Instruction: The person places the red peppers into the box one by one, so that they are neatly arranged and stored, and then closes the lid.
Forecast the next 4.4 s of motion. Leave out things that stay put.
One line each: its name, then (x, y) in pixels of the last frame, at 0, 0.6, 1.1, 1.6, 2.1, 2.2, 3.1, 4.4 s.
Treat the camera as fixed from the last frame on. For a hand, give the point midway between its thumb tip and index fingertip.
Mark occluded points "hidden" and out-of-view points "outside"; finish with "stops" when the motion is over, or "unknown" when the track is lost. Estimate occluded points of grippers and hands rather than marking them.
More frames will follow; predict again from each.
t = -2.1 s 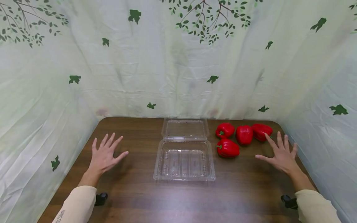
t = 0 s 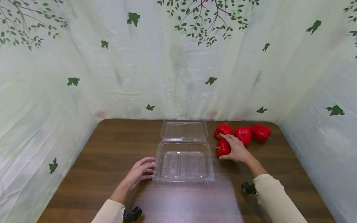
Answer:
red bell pepper: (226, 149) (226, 148) (225, 148) (224, 147) (224, 144) (224, 143) (217, 140) (192, 152)
right hand: (215, 146) (215, 147) (216, 146) (216, 145) (218, 143) (218, 142) (212, 139) (189, 150)

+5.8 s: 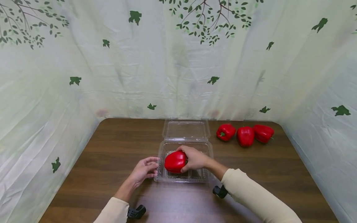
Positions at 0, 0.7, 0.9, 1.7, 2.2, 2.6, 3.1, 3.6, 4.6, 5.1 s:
red bell pepper: (176, 162) (171, 168) stops
right hand: (173, 161) (169, 168) (168, 166) (168, 166) (168, 166) (168, 168) (167, 168) (168, 165) (205, 130) (215, 128)

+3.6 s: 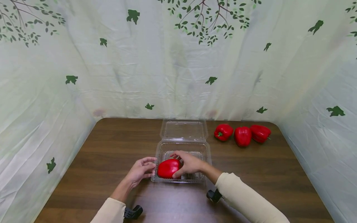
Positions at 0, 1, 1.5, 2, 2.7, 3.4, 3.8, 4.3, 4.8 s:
right hand: (166, 165) (203, 130) (213, 128) (213, 132) (215, 132) (214, 131) (213, 131) (216, 127) (214, 128)

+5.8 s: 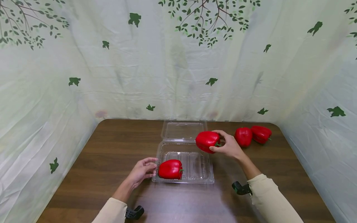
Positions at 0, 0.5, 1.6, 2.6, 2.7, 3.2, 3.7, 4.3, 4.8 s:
red bell pepper: (208, 142) (202, 148) (196, 160) (196, 165) (196, 166) (195, 169) stops
right hand: (206, 139) (201, 145) (193, 157) (192, 164) (192, 164) (190, 168) stops

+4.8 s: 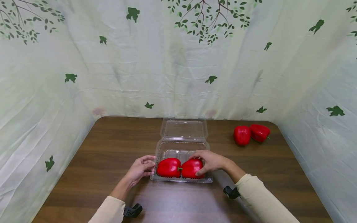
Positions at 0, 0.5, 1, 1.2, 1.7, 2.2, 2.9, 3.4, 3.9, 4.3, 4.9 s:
right hand: (187, 167) (187, 166) (192, 154) (199, 145) (222, 131) (234, 130) (233, 131) (235, 136) (236, 135) (233, 137) (233, 137)

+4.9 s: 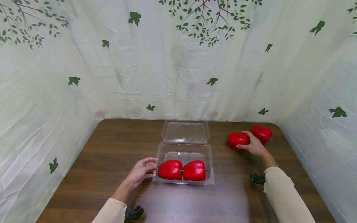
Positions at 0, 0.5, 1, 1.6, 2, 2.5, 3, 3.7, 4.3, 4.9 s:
red bell pepper: (238, 141) (233, 138) (225, 136) (213, 135) (202, 137) (191, 143) (183, 147) (178, 150) (176, 152) (175, 152)
right hand: (234, 139) (230, 136) (223, 134) (209, 133) (199, 135) (188, 140) (179, 144) (174, 150) stops

